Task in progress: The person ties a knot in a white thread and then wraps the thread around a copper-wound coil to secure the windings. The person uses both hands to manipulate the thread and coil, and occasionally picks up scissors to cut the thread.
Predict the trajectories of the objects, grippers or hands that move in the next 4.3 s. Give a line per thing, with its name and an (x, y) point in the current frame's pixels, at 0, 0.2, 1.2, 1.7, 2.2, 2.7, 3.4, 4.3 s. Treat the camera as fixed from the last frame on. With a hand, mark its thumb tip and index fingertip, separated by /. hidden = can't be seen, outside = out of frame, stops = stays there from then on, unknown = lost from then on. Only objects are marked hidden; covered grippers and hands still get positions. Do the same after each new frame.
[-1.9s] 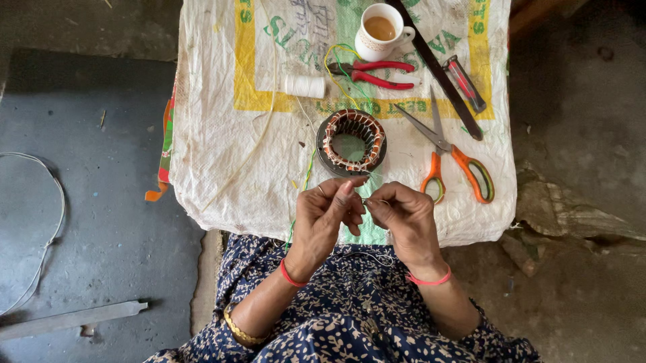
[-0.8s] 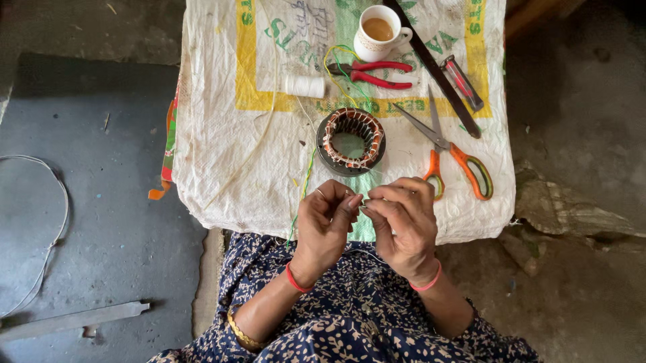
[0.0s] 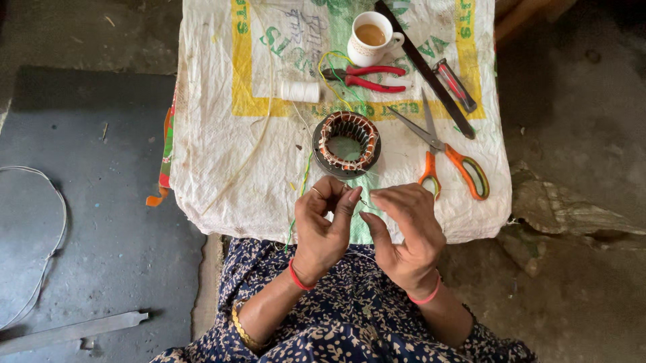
white thread: (362, 202) (362, 210) (365, 217) (535, 213) (533, 211) (355, 228) (359, 191) (348, 177)
left hand: (357, 192)/(350, 204) (362, 200)/(352, 214) (370, 220)/(366, 215) (305, 250)/(302, 259) (202, 217)/(198, 232) (243, 218)/(240, 209) (360, 189)/(341, 179) (346, 184)/(340, 188)
right hand: (369, 212)/(379, 196) (367, 209)/(370, 204) (371, 227)/(364, 227) (619, 171)/(607, 185) (580, 162)/(581, 169) (384, 196)/(383, 192) (368, 186)/(371, 191) (358, 175)/(363, 177)

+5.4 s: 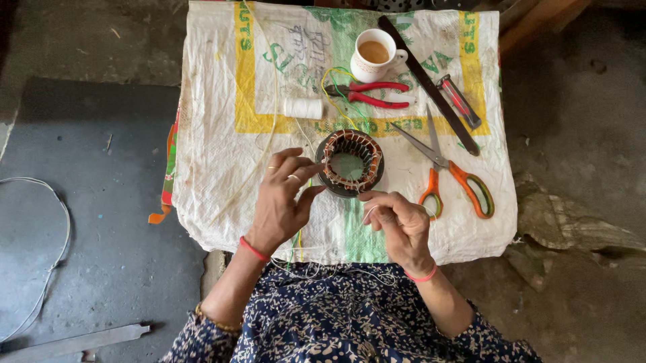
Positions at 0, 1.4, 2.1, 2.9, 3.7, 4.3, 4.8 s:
white thread: (367, 212) (369, 231) (374, 210) (369, 184) stops
left hand: (327, 188)/(327, 167) (360, 182)/(358, 182) (356, 178)/(351, 181) (354, 177)/(349, 180) (357, 180)/(350, 182) (355, 182)/(351, 185) (358, 182)/(356, 165)
right hand: (374, 204)/(364, 204) (395, 243)/(381, 238) (381, 210)/(394, 209) (373, 185)/(377, 179) (360, 185)/(367, 170) (369, 180)/(372, 177) (370, 182)/(379, 165)

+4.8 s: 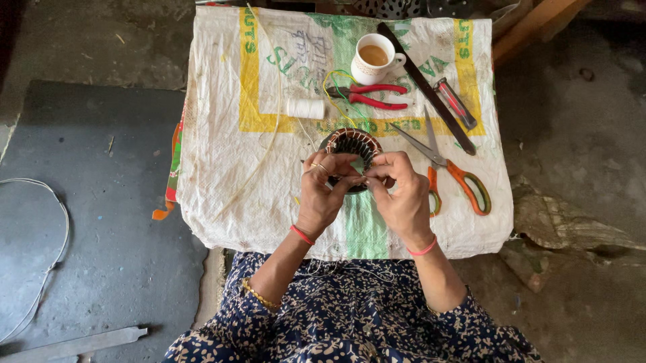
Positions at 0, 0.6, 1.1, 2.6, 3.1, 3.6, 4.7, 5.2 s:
left hand: (358, 178)/(356, 161) (362, 181)/(363, 167) (360, 177)/(358, 175) stops
right hand: (369, 177)/(378, 160) (371, 178)/(380, 160) (370, 176)/(381, 160) (370, 179)/(369, 169) (369, 175)/(374, 173) (372, 166)/(380, 173) (368, 183)/(369, 177) (365, 181)/(368, 176)

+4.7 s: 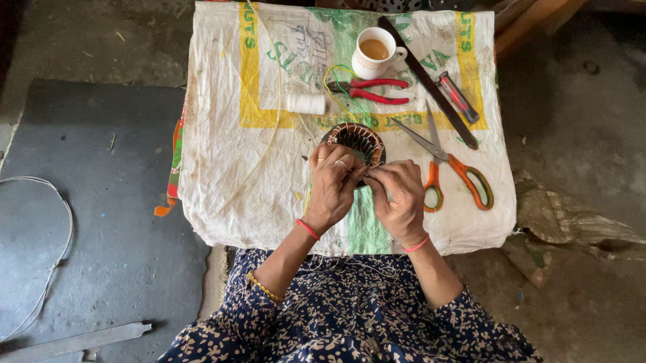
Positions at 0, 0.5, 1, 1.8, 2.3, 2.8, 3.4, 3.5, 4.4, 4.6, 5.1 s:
left hand: (365, 169)/(358, 170) (365, 169)/(358, 170) (358, 168)/(351, 167) (361, 177)/(358, 174) (361, 172)/(359, 170) (359, 168)/(353, 167) (359, 171)/(356, 180) (355, 168)/(357, 176) (356, 177)/(357, 173) stops

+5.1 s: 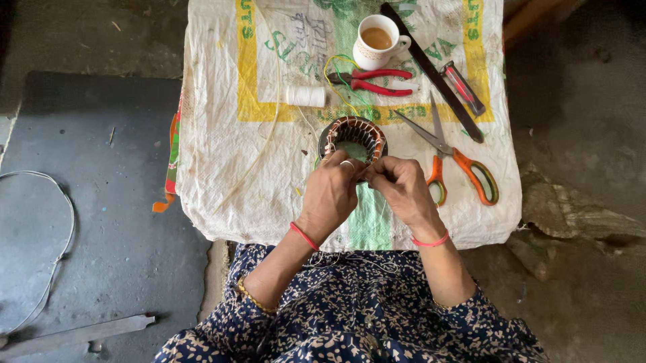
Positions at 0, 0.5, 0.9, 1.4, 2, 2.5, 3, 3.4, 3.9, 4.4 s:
left hand: (354, 177)/(362, 170) (352, 175)/(359, 161) (352, 174)/(359, 158) (351, 173)/(357, 165) (355, 173)/(361, 164) (358, 174)/(359, 165) (359, 171)/(358, 165) (350, 169)/(347, 167) (351, 164)/(354, 170) (353, 171)/(356, 169)

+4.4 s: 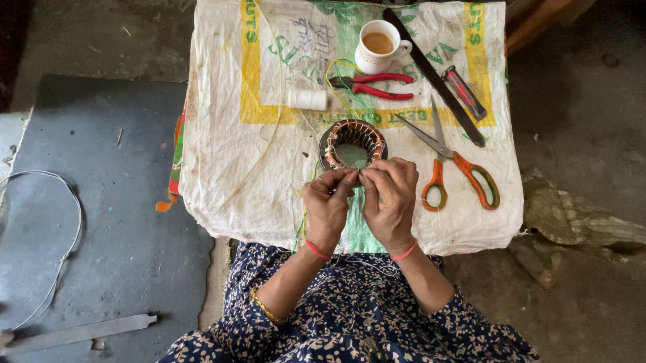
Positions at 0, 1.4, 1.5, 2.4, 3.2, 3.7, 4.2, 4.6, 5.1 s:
right hand: (364, 175)/(364, 172) (370, 176)/(363, 171) (371, 175)/(368, 168) (366, 173)/(370, 155) (365, 170)/(368, 166) (367, 174)/(375, 149) (368, 178)/(375, 160) (365, 173)/(374, 150) (366, 174)/(374, 161)

